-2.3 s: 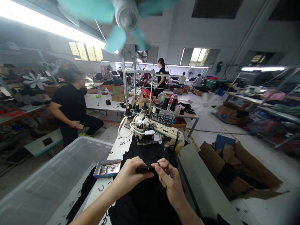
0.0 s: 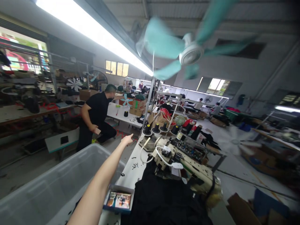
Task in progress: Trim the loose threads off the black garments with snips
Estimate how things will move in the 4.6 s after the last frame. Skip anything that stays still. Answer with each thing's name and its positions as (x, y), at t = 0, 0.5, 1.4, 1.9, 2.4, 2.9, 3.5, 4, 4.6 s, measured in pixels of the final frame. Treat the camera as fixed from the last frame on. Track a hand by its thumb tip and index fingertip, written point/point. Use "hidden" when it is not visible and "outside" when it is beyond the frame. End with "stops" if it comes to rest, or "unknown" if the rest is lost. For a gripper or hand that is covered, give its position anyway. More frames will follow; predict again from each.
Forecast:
small thread snips: hidden hidden outside outside outside outside outside outside (229, 224)

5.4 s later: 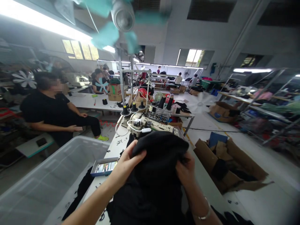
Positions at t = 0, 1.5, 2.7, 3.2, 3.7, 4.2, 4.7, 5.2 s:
small thread snips: hidden (154, 165) (153, 165) (193, 194) outside (165, 159) (152, 165) hidden
black garment: (157, 166) (148, 190) (148, 183) (165, 185) (222, 219) stops
black garment: hidden hidden hidden hidden (151, 172) (153, 172) (138, 154) (149, 160)
left hand: (144, 151)/(143, 143) (147, 169)/(147, 167) (147, 165)/(148, 165) (153, 163)/(155, 168) (158, 163)/(158, 162) (152, 162)/(151, 157) (127, 142)/(139, 143) (131, 159)/(132, 165)
right hand: (169, 155)/(164, 152) (151, 166)/(144, 158) (152, 167)/(147, 164) (188, 185)/(186, 187) (250, 200)/(249, 201) (157, 159)/(156, 159) (148, 160)/(145, 156) (163, 153)/(160, 142)

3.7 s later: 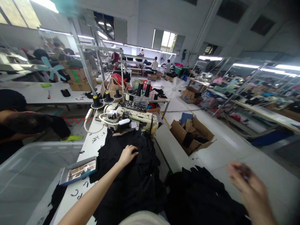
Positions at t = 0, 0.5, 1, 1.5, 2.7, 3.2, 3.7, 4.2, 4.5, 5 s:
small thread snips: (244, 173) (146, 149) (131, 160) hidden (133, 167) (135, 166) (135, 165) (137, 163) stops
black garment: (134, 162) (134, 165) (113, 154) (128, 156) (123, 192) (124, 192) (125, 193) stops
left hand: (140, 153)/(139, 151) (132, 155)/(131, 150) (93, 147)/(111, 142) (103, 165)/(106, 170) (125, 180)/(125, 173) (125, 178)/(125, 175) (126, 178)/(125, 172) (126, 176)/(127, 172) (125, 174)/(126, 174) (126, 174)/(125, 176)
right hand: (211, 164)/(210, 164) (137, 151)/(137, 151) (126, 157)/(123, 152) (141, 147)/(138, 135) (123, 171)/(124, 177) (124, 170)/(124, 175) (123, 168)/(126, 173) (125, 165)/(129, 172) stops

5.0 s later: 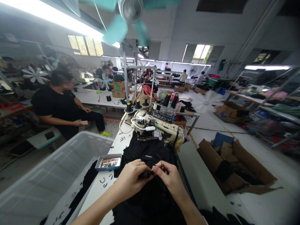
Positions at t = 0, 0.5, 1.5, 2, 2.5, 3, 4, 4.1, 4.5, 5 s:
small thread snips: (164, 168) (164, 167) (168, 161) (159, 169) (204, 194) outside (183, 160) (177, 163) (182, 166) (189, 170)
black garment: (149, 194) (150, 194) (159, 189) (158, 191) (177, 196) outside stops
black garment: hidden hidden hidden hidden hidden hidden (150, 165) (150, 165) (157, 172) (163, 167)
left hand: (152, 175)/(151, 177) (154, 175)/(152, 176) (154, 168)/(155, 169) (153, 170)/(154, 173) (160, 168)/(162, 166) (150, 159)/(151, 162) (135, 139)/(137, 137) (142, 141)/(144, 137) (126, 141)/(128, 141) (143, 151)/(145, 156)
right hand: (153, 167)/(155, 174) (154, 165)/(156, 174) (159, 159)/(159, 163) (155, 173)/(151, 166) (195, 189)/(193, 189) (273, 202)/(272, 202) (179, 158)/(179, 158) (169, 161)/(169, 155) (160, 169)/(161, 168) (194, 157)/(195, 159)

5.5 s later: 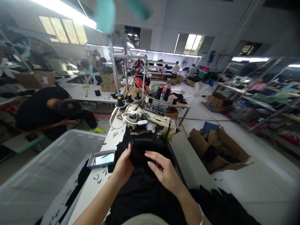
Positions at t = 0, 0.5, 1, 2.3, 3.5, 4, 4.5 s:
small thread snips: hidden hidden hidden (155, 161) (149, 163) hidden hidden
black garment: (145, 162) (148, 165) (149, 175) (151, 192) (144, 199) (188, 210) (229, 221)
left hand: (132, 143)/(138, 140) (130, 151)/(137, 142) (135, 163)/(143, 155) (148, 166)/(143, 167) (147, 166)/(148, 167) (152, 164)/(154, 165) (128, 159)/(131, 160)
right hand: (150, 163)/(144, 155) (148, 159)/(147, 157) (153, 163)/(156, 167) (156, 158)/(155, 165) (151, 165)/(148, 167) unknown

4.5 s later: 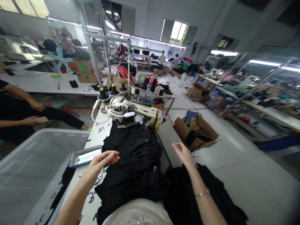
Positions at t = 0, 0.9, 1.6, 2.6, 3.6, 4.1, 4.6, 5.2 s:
small thread snips: hidden hidden (155, 153) (144, 143) (140, 147) (195, 163) (197, 158) (148, 165)
black garment: hidden (126, 151) (132, 155) (136, 163) (134, 171) (168, 167) (200, 184) (200, 184)
black garment: hidden hidden hidden hidden hidden hidden (141, 171) (137, 177)
right hand: (175, 146)/(177, 147) (130, 150)/(130, 149) (152, 138)/(149, 141) (145, 144)/(142, 143) (139, 149)/(138, 151) (189, 160)/(190, 159) (180, 156)/(180, 158) (142, 167)/(142, 168)

